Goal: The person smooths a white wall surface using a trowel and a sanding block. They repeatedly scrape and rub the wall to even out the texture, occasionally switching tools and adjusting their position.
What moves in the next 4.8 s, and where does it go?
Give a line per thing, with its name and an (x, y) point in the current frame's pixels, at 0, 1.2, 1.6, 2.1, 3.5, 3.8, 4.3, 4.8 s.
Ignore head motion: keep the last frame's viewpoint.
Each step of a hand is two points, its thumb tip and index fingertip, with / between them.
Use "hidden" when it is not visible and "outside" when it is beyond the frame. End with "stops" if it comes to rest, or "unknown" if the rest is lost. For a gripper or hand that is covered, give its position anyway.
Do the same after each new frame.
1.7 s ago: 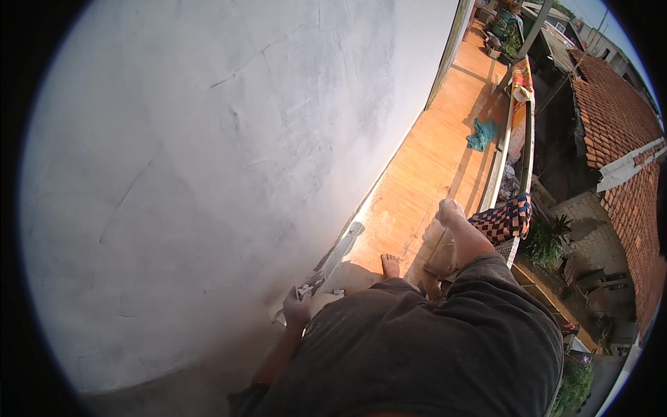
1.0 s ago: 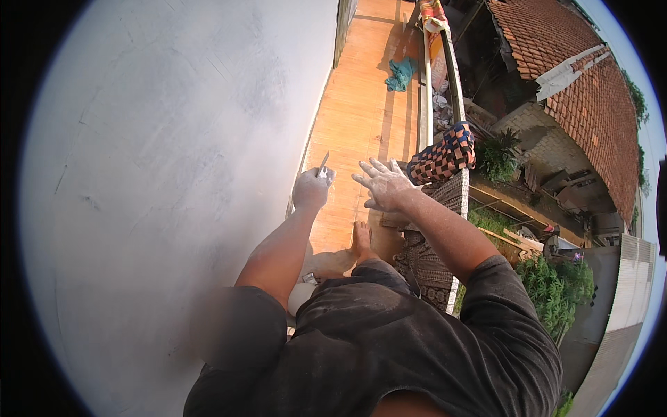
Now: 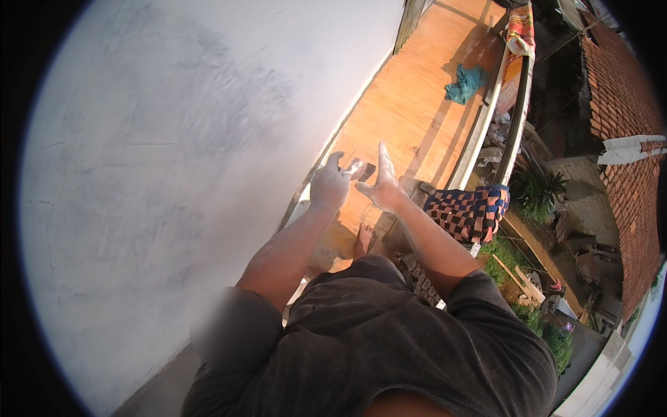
metal putty knife: hidden (299, 226) (288, 243) (299, 241) (281, 134) (269, 131) (251, 145) (244, 152)
reddish sandpaper pad: (360, 170) (309, 218) (282, 223) (275, 217) (257, 193) (249, 207) (253, 154) (252, 153)
left hand: (346, 173)/(341, 156) (313, 225)/(310, 223) (284, 226)/(289, 229) (277, 226)/(274, 220) (261, 192)/(254, 186) (251, 204)/(242, 202) (264, 155)/(230, 163) (258, 151)/(224, 166)
right hand: (361, 180)/(384, 140) (322, 218)/(318, 189) (308, 245)/(312, 222) (312, 250)/(312, 242) (301, 137)/(288, 125) (293, 128)/(274, 125) (267, 143)/(253, 150) (258, 151)/(251, 151)

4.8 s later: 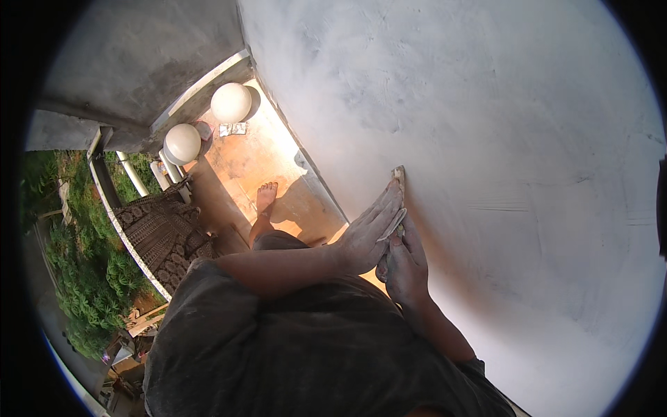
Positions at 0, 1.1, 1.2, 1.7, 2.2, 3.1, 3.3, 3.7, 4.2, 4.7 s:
metal putty knife: (398, 211) (400, 205) (396, 203) (396, 200) (389, 190) (394, 260) (396, 263) (395, 263) (394, 254) (392, 239)
reddish sandpaper pad: (393, 224) (394, 207) (390, 198) (390, 193) (385, 179) (351, 121) (374, 125) (381, 120) (375, 111) (421, 206)
left hand: (391, 227)/(400, 186) (390, 214)/(400, 178) (388, 211)/(398, 176) (387, 202)/(397, 168) (383, 184)/(385, 147) (363, 132)/(347, 113) (386, 139)/(368, 120) (390, 147)/(361, 114) (425, 157)/(370, 111) (436, 189)/(387, 140)
right hand: (391, 229)/(393, 209) (390, 225)/(389, 200) (388, 225)/(387, 196) (388, 217)/(390, 187) (382, 200)/(382, 170) (392, 276)/(395, 258) (396, 279)/(398, 261) (396, 279)/(397, 259) (396, 271)/(396, 253) (397, 271)/(397, 245)

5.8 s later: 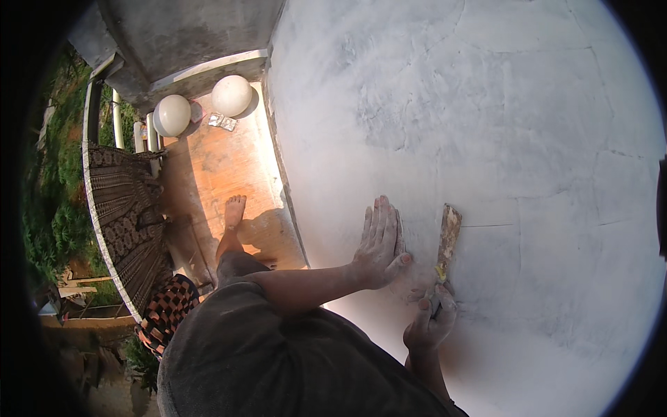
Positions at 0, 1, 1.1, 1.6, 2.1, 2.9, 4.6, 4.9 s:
reddish sandpaper pad: (399, 231) (385, 136) (405, 224) (376, 127) (392, 158) (419, 198) (401, 219) (400, 225)
left hand: (414, 221)/(386, 173) (416, 169)/(366, 124) (425, 216)/(386, 159) (409, 165)/(366, 127) (400, 176)/(375, 142) (433, 204)/(402, 151) (401, 196)/(384, 160) (397, 212)/(381, 180)
right hand: (422, 301)/(437, 286) (427, 301)/(438, 284) (426, 302)/(439, 286) (426, 299)/(440, 283) (425, 303)/(438, 287) (427, 303)/(439, 287) (433, 310)/(450, 290) (433, 307)/(450, 289)

